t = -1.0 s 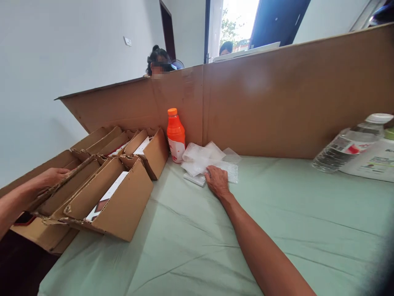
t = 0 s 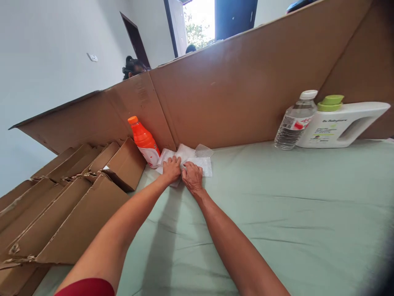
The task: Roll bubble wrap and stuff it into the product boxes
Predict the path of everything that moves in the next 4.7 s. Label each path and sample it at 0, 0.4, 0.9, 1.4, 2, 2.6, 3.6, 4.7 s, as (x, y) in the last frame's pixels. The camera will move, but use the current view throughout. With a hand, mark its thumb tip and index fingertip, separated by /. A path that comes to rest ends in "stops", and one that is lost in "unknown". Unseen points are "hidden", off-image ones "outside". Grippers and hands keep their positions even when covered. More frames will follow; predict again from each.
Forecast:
open cardboard box with white product: (83, 222) (83, 222) (82, 219) (165, 249) (171, 224) (179, 208) (157, 203) (157, 203)
wide bubble wrap strip: (204, 167) (204, 167) (204, 167) (204, 167) (204, 167) (188, 160) (239, 234) (233, 295)
left hand: (181, 168)/(179, 160) (158, 169)/(163, 155) (70, 223)/(89, 194) outside (144, 255)/(142, 228) (152, 231)/(146, 216) (134, 233)/(126, 212) (130, 225)/(123, 209)
right hand: (184, 170)/(182, 166) (185, 169)/(181, 166) (176, 171)/(172, 169) (212, 245)/(207, 236) (205, 262)/(201, 244) (185, 165)/(179, 154) (207, 255)/(206, 225) (246, 288)/(236, 259)

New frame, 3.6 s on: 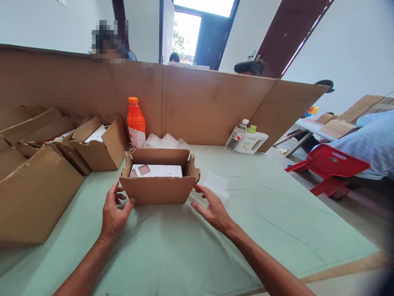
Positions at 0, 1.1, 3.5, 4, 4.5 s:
open cardboard box with white product: (159, 177) (159, 177) (165, 166) (162, 168) (162, 168)
wide bubble wrap strip: (214, 187) (208, 219) (203, 217) (203, 217) (204, 209)
left hand: (135, 197)/(122, 183) (123, 195)/(114, 182) unknown
right hand: (195, 202)/(194, 187) (212, 216)/(207, 206) (187, 185)/(188, 171) (199, 197)/(195, 185) (212, 258)/(203, 253)

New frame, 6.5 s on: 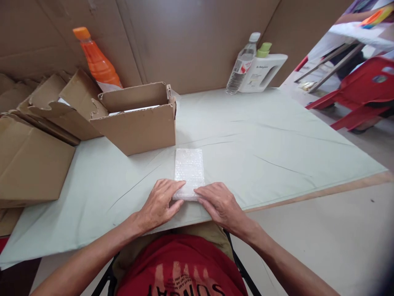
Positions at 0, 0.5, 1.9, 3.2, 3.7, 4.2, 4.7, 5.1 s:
open cardboard box with white product: (137, 119) (137, 119) (137, 119) (138, 118) (136, 119) (143, 122) (208, 137) (209, 133)
wide bubble wrap strip: (189, 174) (185, 180) (180, 189) (174, 103) (171, 112) (240, 141) stops
left hand: (181, 198)/(186, 183) (178, 194)/(182, 178) (171, 196)/(165, 171) (116, 128)/(114, 110) (115, 127)/(109, 106) (127, 145)/(118, 132) (166, 150)/(164, 138) (181, 146)/(173, 138)
right hand: (201, 198)/(194, 193) (196, 197)/(188, 188) (180, 200)/(175, 179) (166, 91)/(167, 91) (166, 103)/(170, 108) (173, 131)/(173, 119) (235, 177)/(255, 148) (227, 164)/(252, 127)

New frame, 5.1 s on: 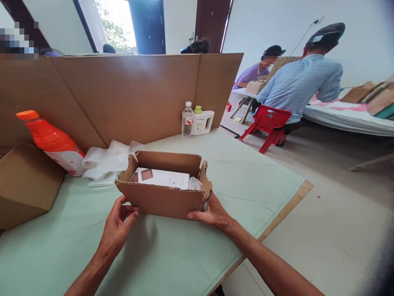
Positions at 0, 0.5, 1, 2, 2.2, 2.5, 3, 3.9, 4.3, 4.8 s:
open cardboard box with white product: (164, 186) (231, 139) (228, 130) (216, 131) stops
open cardboard box with white product: (26, 186) (26, 186) (26, 186) (21, 180) (15, 187) (33, 252) (58, 253) (136, 192) (151, 192) (151, 190)
left hand: (140, 206)/(133, 194) (173, 218)/(179, 200) (175, 220)/(182, 205) outside outside outside outside (89, 238)/(82, 223) (99, 244)/(92, 227) (102, 245)/(88, 226)
right hand: (188, 215)/(200, 172) (233, 155)/(258, 138) (225, 152)/(236, 146) (167, 254)/(149, 239) (168, 252)/(151, 236) (169, 247)/(157, 236) (113, 258)/(107, 224) (153, 193)/(154, 194) (122, 154)/(116, 156) (113, 150)/(112, 151)

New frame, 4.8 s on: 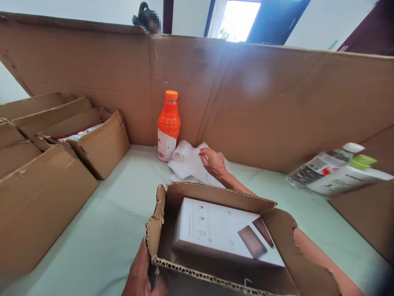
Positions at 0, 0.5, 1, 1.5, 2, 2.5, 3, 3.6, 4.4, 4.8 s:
open cardboard box with white product: (234, 243) (233, 238) (223, 234) (207, 233) (200, 235) (215, 266) stops
narrow bubble wrap strip: (196, 164) (195, 163) (205, 143) (313, 170) outside outside outside outside outside outside
left hand: (161, 270)/(155, 231) (159, 270)/(157, 232) (161, 264)/(154, 227) (163, 262)/(157, 224) (157, 274)/(148, 229) outside outside outside outside outside
right hand: (201, 157)/(196, 157) (198, 155)/(200, 150) (220, 140)/(222, 140) (389, 139)/(357, 140) outside outside outside outside outside outside

